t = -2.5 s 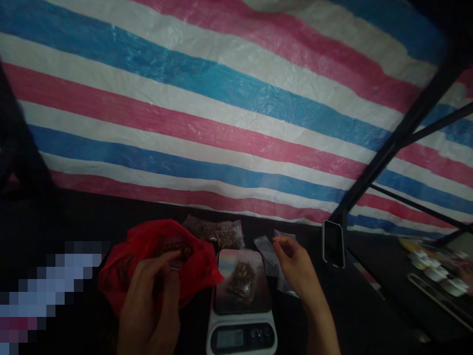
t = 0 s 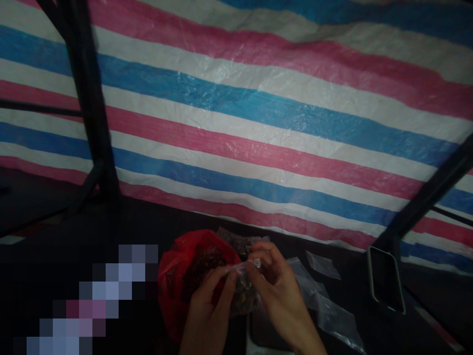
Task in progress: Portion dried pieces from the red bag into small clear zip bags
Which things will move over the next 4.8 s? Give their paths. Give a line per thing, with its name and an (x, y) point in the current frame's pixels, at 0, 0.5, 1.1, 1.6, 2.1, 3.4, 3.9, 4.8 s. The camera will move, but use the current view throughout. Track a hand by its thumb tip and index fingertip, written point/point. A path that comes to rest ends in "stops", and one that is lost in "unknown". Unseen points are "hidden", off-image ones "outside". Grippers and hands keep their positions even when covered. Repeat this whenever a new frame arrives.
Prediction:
filled small clear zip bag: (243, 289) (238, 284) (289, 234) (280, 248) stops
small clear zip bag: (303, 279) (303, 279) (303, 279) (303, 279) (285, 324) (181, 297) (167, 289) (178, 287)
red plastic bag of dried pieces: (196, 276) (196, 276) (196, 276) (196, 276) (196, 276) (209, 279) (202, 288) (189, 289)
left hand: (239, 269)/(241, 272) (233, 269)/(234, 269) (227, 278)/(222, 252) (217, 266)/(214, 251) outside/(262, 290) (189, 282)/(193, 284) (183, 270)/(181, 270) (188, 275)/(184, 264)
right hand: (247, 260)/(251, 251) (235, 266)/(240, 251) (297, 219)/(298, 219) (287, 253)/(285, 244) (308, 294)/(283, 299) (226, 251)/(214, 249) (225, 281)/(205, 273) (209, 288)/(198, 273)

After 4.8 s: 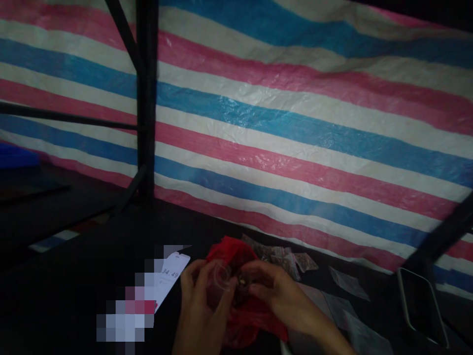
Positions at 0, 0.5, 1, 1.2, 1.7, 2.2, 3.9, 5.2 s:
small clear zip bag: (218, 286) (228, 289) (209, 287) (208, 286) (205, 283) (203, 281) hidden (193, 294)
red plastic bag of dried pieces: (244, 291) (244, 291) (244, 291) (244, 291) (244, 291) (244, 291) (248, 287) (255, 281)
small clear plastic scoop: (245, 283) (237, 276) (251, 268) (247, 274) (234, 290) (234, 291) (239, 297) (237, 286)
left hand: (230, 275)/(221, 265) (231, 285)/(226, 271) (220, 273)/(209, 268) (218, 269)/(207, 268) unknown
right hand: (248, 290)/(237, 275) (250, 286)/(219, 271) (253, 272)/(233, 262) (254, 273)/(234, 262) (247, 289)/(225, 274) (242, 297)/(225, 282) (256, 314)/(232, 297) (248, 296)/(232, 275)

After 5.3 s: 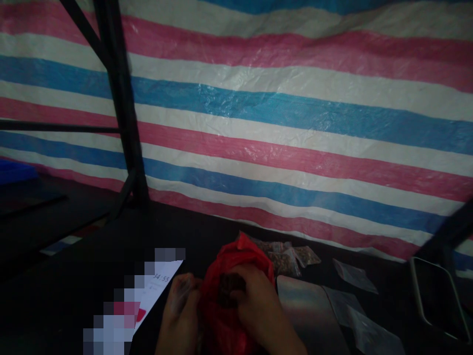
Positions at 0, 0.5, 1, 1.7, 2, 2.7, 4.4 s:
small clear zip bag: (181, 299) (208, 297) (220, 296) (209, 298) (206, 296) (197, 292) (194, 291)
small clear plastic scoop: (231, 285) (223, 279) (222, 288) (237, 274) (234, 281) (232, 287) (202, 285)
left hand: (199, 286)/(197, 288) (212, 284)/(213, 280) (229, 290)/(229, 280) (223, 293)/(217, 288) unknown
right hand: (238, 299)/(222, 278) (230, 295)/(216, 272) (234, 298)/(199, 290) (250, 285)/(228, 272) (249, 287)/(228, 271) (238, 300)/(220, 284) (212, 305)/(203, 303)

